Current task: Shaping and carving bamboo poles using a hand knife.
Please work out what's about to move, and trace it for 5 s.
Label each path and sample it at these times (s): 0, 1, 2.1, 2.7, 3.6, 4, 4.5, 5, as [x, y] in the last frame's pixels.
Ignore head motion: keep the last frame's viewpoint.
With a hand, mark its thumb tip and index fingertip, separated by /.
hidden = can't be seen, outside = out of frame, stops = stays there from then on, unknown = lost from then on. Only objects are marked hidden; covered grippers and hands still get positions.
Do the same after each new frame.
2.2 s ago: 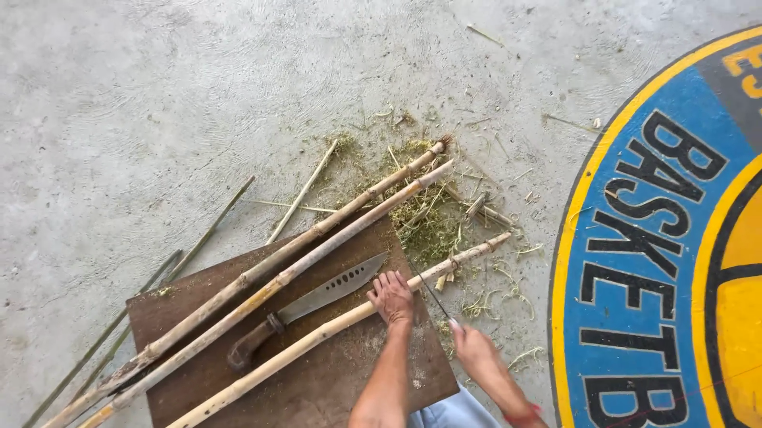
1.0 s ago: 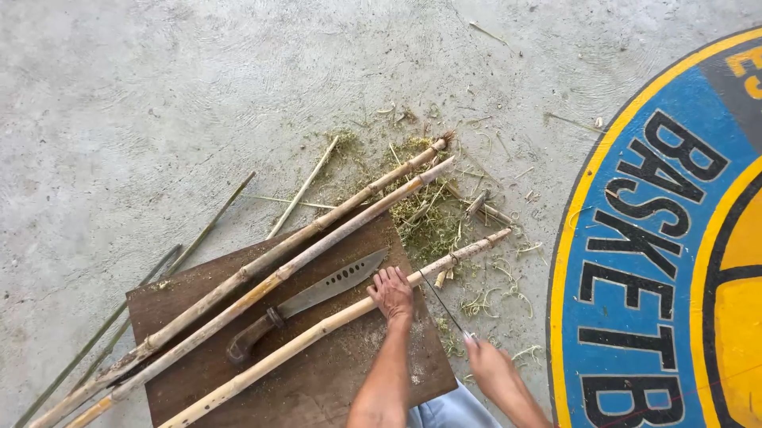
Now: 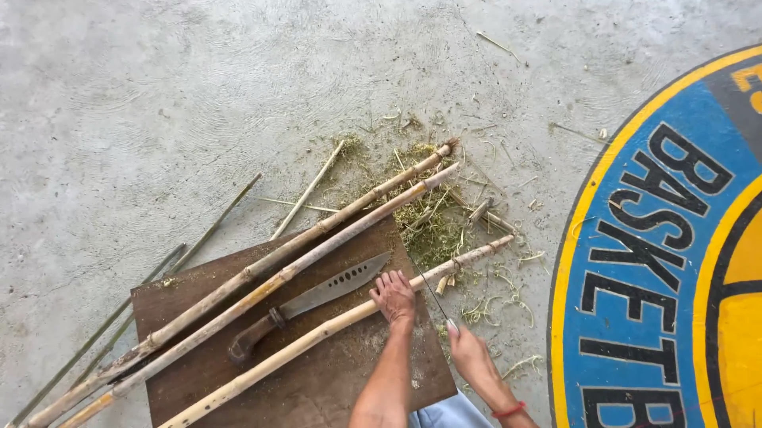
thin hand saw with white handle: [439, 307] [435, 306] [453, 326] [459, 332] [457, 328] [454, 326] [457, 329] [462, 333]
right hand: [455, 331]/[461, 345] [449, 326]/[455, 342] [469, 343]/[474, 356] [476, 351]/[482, 369] [474, 351]/[480, 366] [470, 343]/[477, 363] [476, 355]/[480, 370] [481, 358]/[487, 376]

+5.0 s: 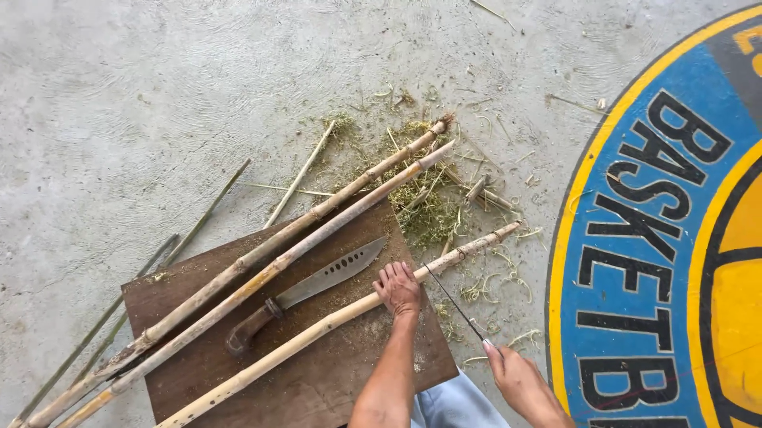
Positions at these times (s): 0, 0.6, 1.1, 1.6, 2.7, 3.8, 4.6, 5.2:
pale bamboo pole: [324, 325] [324, 326] [318, 321] [321, 322] [328, 328] [329, 340] stops
thin hand saw with white handle: [464, 315] [451, 303] [444, 295] [443, 289] [449, 293] [446, 299] [456, 303] [441, 285]
left hand: [405, 265]/[402, 273] [406, 266]/[401, 273] [415, 273]/[410, 281] [422, 285]/[413, 273] [422, 291]/[415, 280] stops
right hand: [483, 340]/[489, 357] [469, 324]/[475, 341] [457, 314]/[462, 329] [455, 314]/[458, 322] [461, 313]/[465, 323] [466, 318]/[473, 332] [475, 323]/[482, 337] [459, 304]/[467, 323]

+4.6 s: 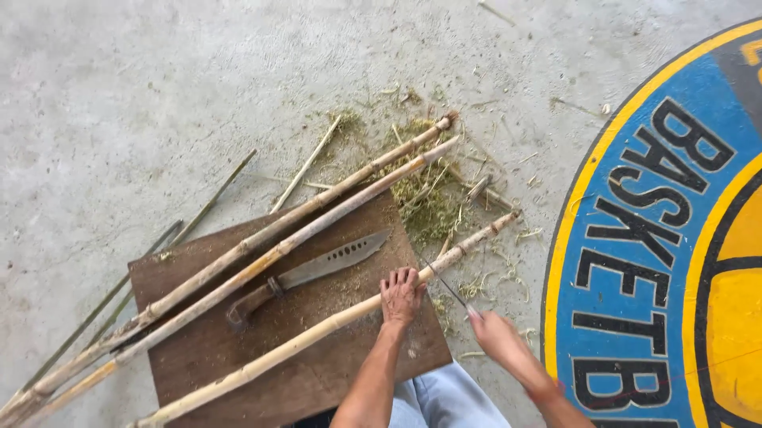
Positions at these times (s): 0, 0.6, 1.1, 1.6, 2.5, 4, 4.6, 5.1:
thin hand saw with white handle: [454, 294] [440, 276] [448, 290] [445, 289] [471, 314] [462, 310] [443, 278] [449, 297]
left hand: [424, 284]/[416, 274] [425, 282]/[415, 275] [424, 284]/[414, 276] [424, 285]/[415, 277] [408, 272]/[409, 277] [411, 278]/[414, 283] [410, 275]/[411, 279] [406, 274]/[414, 280]
right hand: [472, 312]/[479, 328] [457, 295]/[464, 314] [464, 307]/[471, 324] [459, 306]/[463, 319] [489, 331]/[496, 347] [483, 327]/[487, 341] [455, 296]/[463, 312] [459, 311]/[465, 320]

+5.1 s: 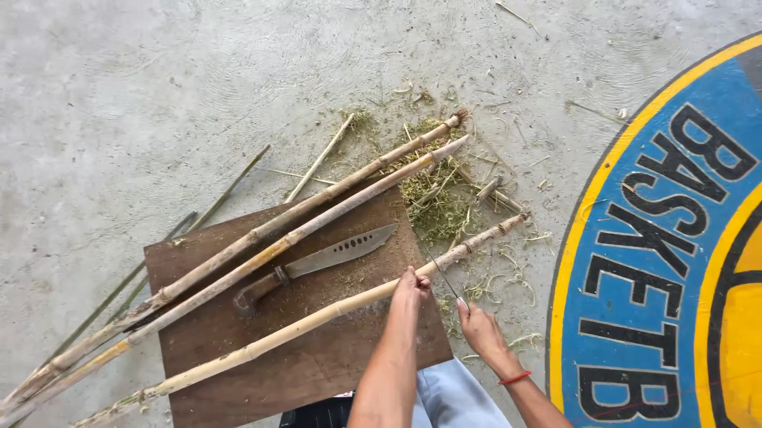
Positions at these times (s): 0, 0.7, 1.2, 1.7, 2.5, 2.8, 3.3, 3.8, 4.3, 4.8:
pale bamboo pole: [321, 316] [317, 309] [314, 311] [315, 315] [312, 319] [312, 319] [311, 321] [308, 325] [311, 313] [317, 314]
thin hand saw with white handle: [450, 287] [446, 282] [441, 284] [440, 278] [441, 287] [467, 315] [466, 315] [428, 273] [432, 267] [444, 290]
left hand: [411, 265]/[417, 271] [409, 277]/[411, 248] [414, 274]/[410, 250] [405, 275]/[409, 252] [412, 278]/[411, 258] [411, 279]/[412, 258] [409, 281]/[412, 262] [415, 286]/[413, 270] [414, 281]/[401, 271] [415, 277]/[402, 270]
right hand: [459, 300]/[465, 310] [461, 301]/[465, 313] [454, 300]/[460, 313] [455, 295]/[460, 311] [458, 310]/[465, 330] [482, 337]/[488, 354] [483, 335]/[491, 348] [441, 288]/[449, 303] [444, 286]/[447, 297] [462, 316]/[466, 327]

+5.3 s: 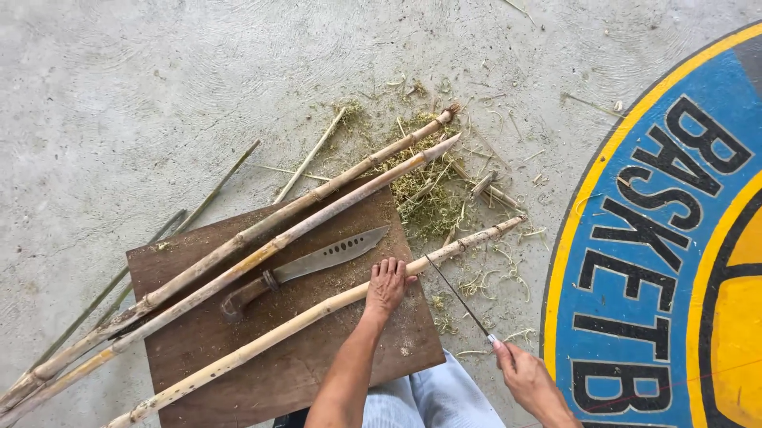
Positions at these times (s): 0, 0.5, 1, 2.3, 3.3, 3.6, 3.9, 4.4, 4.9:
thin hand saw with white handle: [469, 311] [444, 276] [438, 272] [447, 290] [434, 282] [433, 267] [431, 271] [429, 267] [436, 276]
right hand: [496, 343]/[502, 363] [459, 301]/[461, 320] [451, 289]/[455, 307] [462, 311]/[468, 324] [445, 305]/[448, 308] [443, 285]/[445, 286] [445, 293]/[448, 297] [443, 287]/[446, 292] [446, 300]/[446, 303]

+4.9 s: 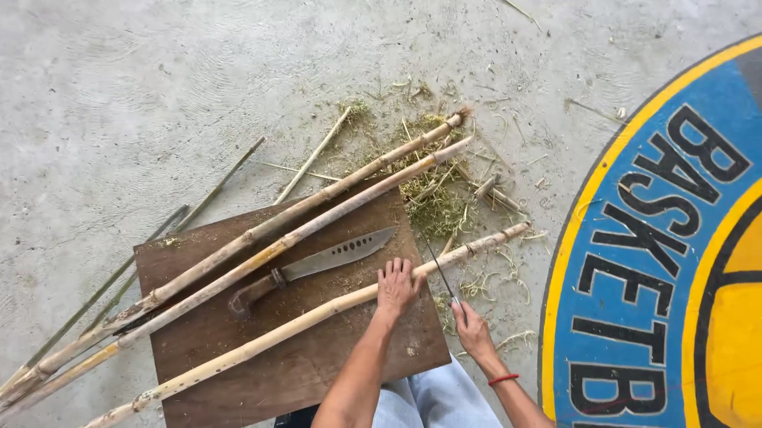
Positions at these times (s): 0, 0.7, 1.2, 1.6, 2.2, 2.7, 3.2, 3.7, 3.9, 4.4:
pale bamboo pole: [313, 316] [318, 306] [320, 302] [316, 306] [315, 298] [322, 313] [319, 312] stops
thin hand saw with white handle: [444, 279] [432, 275] [431, 274] [451, 302] [445, 300] [443, 298] [438, 287] [439, 287] [463, 322] [461, 322]
left hand: [422, 274]/[406, 266] [407, 254]/[402, 250] [408, 257]/[404, 256] [406, 256]/[403, 256] [407, 248]/[401, 249] [414, 263]/[411, 265] [410, 259]/[406, 260] stops
right hand: [454, 304]/[453, 307] [442, 289]/[445, 296] [444, 301]/[445, 305] [471, 330]/[473, 334] [462, 329]/[462, 327] [454, 318]/[456, 315] [447, 306]/[449, 310] [449, 301]/[450, 306] [487, 360]/[486, 354] [481, 351]/[477, 346]

